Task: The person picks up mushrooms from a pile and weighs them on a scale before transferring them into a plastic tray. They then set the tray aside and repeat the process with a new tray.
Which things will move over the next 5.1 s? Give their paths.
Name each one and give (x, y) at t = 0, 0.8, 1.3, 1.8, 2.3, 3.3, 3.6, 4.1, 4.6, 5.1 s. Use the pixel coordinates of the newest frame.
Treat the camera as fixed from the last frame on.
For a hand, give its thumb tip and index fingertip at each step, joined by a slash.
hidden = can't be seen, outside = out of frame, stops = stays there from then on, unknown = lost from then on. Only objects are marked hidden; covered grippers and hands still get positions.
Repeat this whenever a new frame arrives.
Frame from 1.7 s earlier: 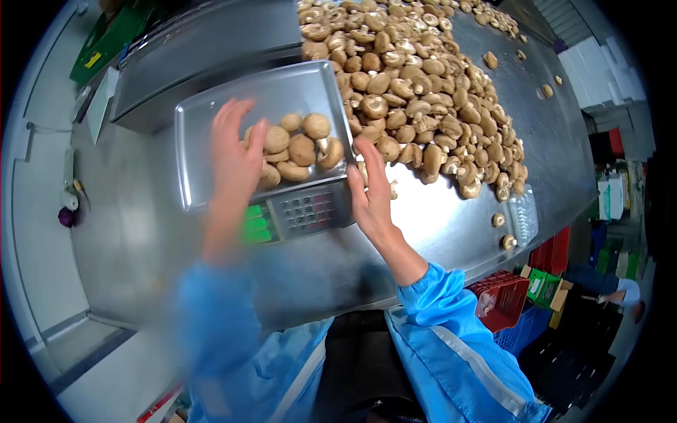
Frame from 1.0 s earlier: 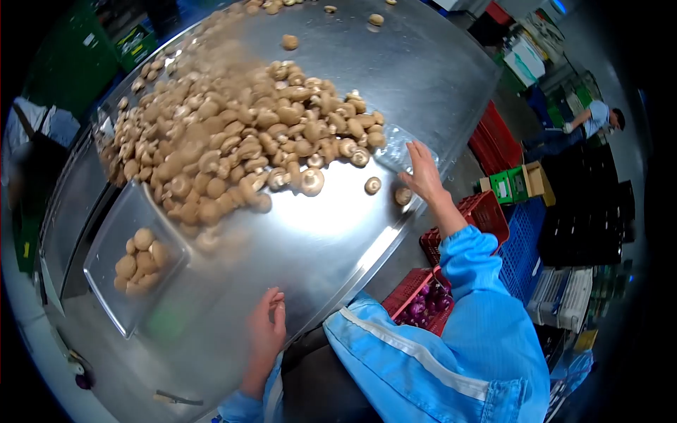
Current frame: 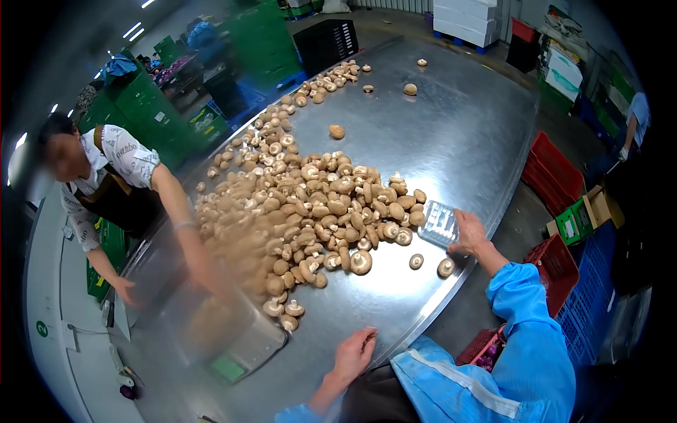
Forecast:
clear plastic tray: hidden hidden (376, 335) (382, 320) (388, 292) (348, 251) (347, 267) (254, 304) (214, 317) (213, 317)
small brown mushroom: (446, 268) (446, 268) (451, 259) (434, 255) hidden hidden hidden hidden hidden hidden
left hand: (374, 339)/(374, 331) (347, 335)/(339, 321) (343, 340)/(348, 339) (355, 334)/(358, 331) (367, 312)/(365, 308) (328, 269)/(329, 264) (329, 288)/(329, 282) (241, 329)/(241, 320) (207, 342)/(205, 336) (225, 360)/(218, 349)
right hand: (451, 247)/(456, 211) (455, 247)/(446, 237) (448, 278)/(454, 258) (437, 262)/(434, 248) (407, 272)/(410, 258) (377, 237)/(371, 240) (381, 254)/(380, 247) (285, 286)/(284, 277) (251, 305)/(246, 289) (285, 294)/(277, 279)

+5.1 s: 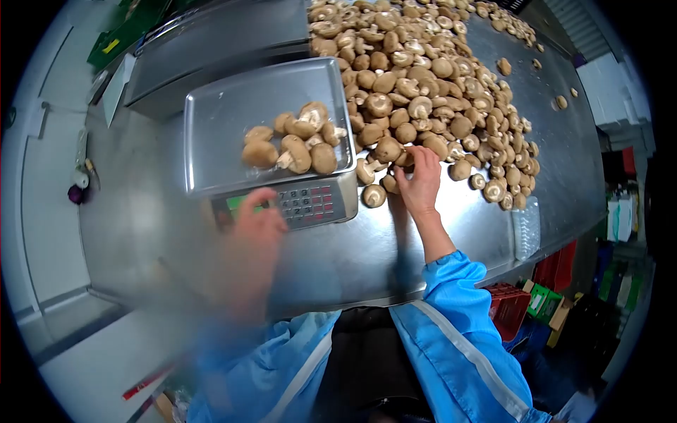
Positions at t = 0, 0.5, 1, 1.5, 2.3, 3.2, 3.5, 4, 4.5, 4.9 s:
clear plastic tray: hidden hidden hidden hidden (532, 219) (436, 264) (417, 264) (411, 206) (418, 154) (427, 170)
brown mushroom: (405, 158) (380, 160) (411, 193) hidden hidden hidden hidden hidden hidden hidden
large brown mushroom: hidden hidden hidden hidden hidden hidden hidden hidden (438, 141) (442, 176)
left hand: (272, 214)/(270, 193) (314, 215)/(313, 192) (341, 257)/(343, 237) (389, 246)/(389, 223) (446, 251)/(448, 236) (393, 241)/(394, 236) (387, 255)/(387, 252) (381, 197)/(379, 195) (389, 162)/(389, 154) (402, 182)/(404, 176)
right hand: (400, 170)/(410, 149) (375, 178)/(390, 150) (408, 205)/(416, 187) (516, 234)/(541, 220) (521, 241)/(543, 224) (459, 257)/(447, 247) (435, 251)/(427, 239) (441, 209)/(436, 197) (453, 156)/(447, 155) (466, 184)/(463, 171)

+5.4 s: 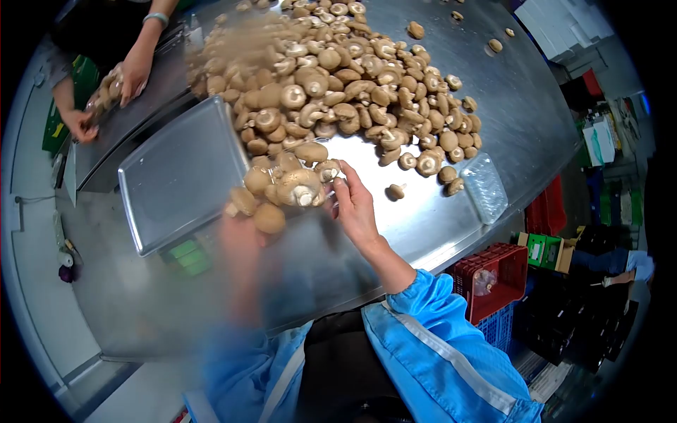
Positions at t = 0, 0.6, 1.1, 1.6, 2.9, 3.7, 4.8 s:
clear plastic tray: (286, 185) (200, 189) (184, 202) (189, 199) (193, 191) (198, 190) (196, 186)
large brown mushroom: (299, 188) (209, 183) (197, 188) (196, 188) (197, 196) (200, 200) (200, 190)
left hand: (252, 209)/(251, 197) (176, 218)/(174, 207) (152, 225)/(143, 198) (172, 221)/(165, 200) (184, 204)/(163, 185) (193, 209)/(170, 189) (194, 206)/(167, 186)
right hand: (338, 180)/(333, 163) (245, 188)/(251, 164) (242, 186)/(247, 154) (211, 204)/(202, 173) (209, 214)/(190, 182) (211, 217)/(197, 186) (216, 211)/(205, 175)

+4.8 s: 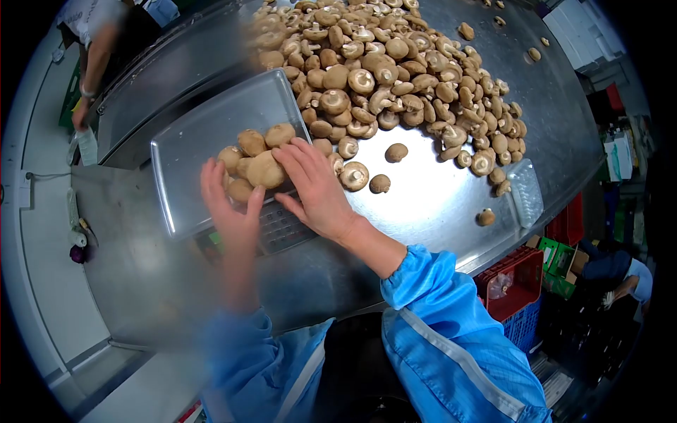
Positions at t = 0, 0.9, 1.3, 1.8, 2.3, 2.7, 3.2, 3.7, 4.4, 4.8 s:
large brown mushroom: (266, 169) (265, 151) (270, 151) (285, 136) (285, 140) (262, 155) (267, 160) (267, 160) hidden hidden
left hand: (254, 188)/(223, 161) (249, 189)/(221, 164) (251, 188)/(224, 165) (259, 182)/(236, 159) (264, 187)/(243, 161) (264, 185)/(242, 161) (256, 190)/(216, 158) (243, 231)/(223, 215) (429, 245)/(433, 230) (473, 241)/(480, 222)
right hand: (283, 195)/(278, 152) (272, 173)/(271, 130) (275, 175)/(279, 131) (281, 161)/(300, 118) (283, 167)/(299, 122) (267, 176)/(272, 132) (285, 193)/(287, 145) (490, 199)/(501, 191) (520, 212)/(540, 184) (521, 211)/(542, 185)

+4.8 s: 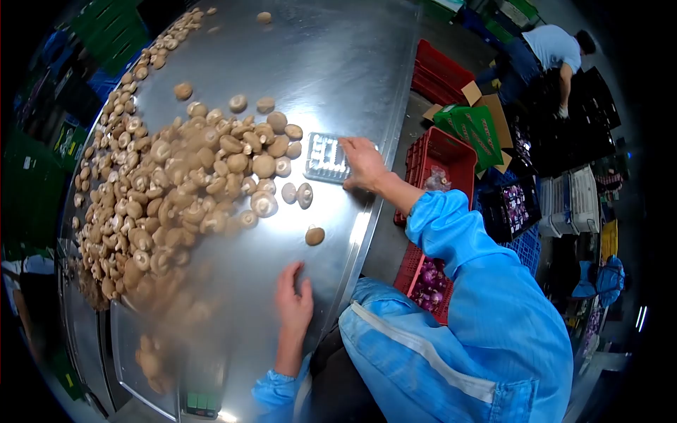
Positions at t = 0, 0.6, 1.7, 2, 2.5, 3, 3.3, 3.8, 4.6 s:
clear plastic tray: hidden hidden hidden hidden (323, 231) (321, 229) (288, 218) (221, 207) (275, 256)
small brown mushroom: (314, 236) hidden (282, 299) (281, 286) hidden hidden hidden hidden hidden
left hand: (307, 280)/(296, 262) (302, 216)/(283, 191) (307, 304)/(291, 289) (315, 297)/(305, 287) (299, 264)/(268, 250) (295, 251)/(289, 248) (281, 240)/(280, 238) (212, 232)/(208, 227) (268, 286)/(258, 278)
right hand: (347, 184)/(342, 139) (352, 175)/(350, 141) (349, 180)/(344, 137) (351, 175)/(348, 138) (357, 197)/(342, 195) (345, 207)/(335, 196) (303, 177)/(297, 177) (237, 172)/(234, 180) (300, 220)/(290, 216)

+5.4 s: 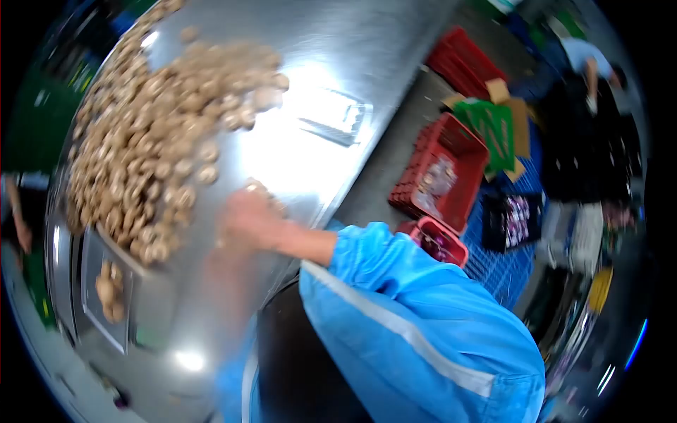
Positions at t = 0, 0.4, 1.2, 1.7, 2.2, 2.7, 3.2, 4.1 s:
brown mushroom: (320, 172) (383, 162) hidden hidden hidden hidden hidden hidden
round brown mushroom: (208, 174) (208, 174) (208, 174) (210, 169) (255, 208) (252, 203) (242, 210) (251, 210)
white-stemmed brown mushroom: hidden hidden (182, 197) (201, 200) (218, 198) (222, 171) (227, 223) (237, 229)
left hand: (225, 263)/(218, 250) (222, 257)/(205, 240) (188, 220)/(169, 207) (210, 209)/(198, 197) (215, 219)/(203, 204) (229, 185)/(215, 162) (235, 233)/(217, 212) (233, 266)/(221, 250)
right hand: (239, 228)/(228, 217) (385, 178)/(389, 159) (230, 173)/(213, 161) (213, 179)/(204, 159) (256, 219)/(254, 191) (254, 218)/(248, 186) (248, 220)/(238, 194) (284, 205)/(275, 192)

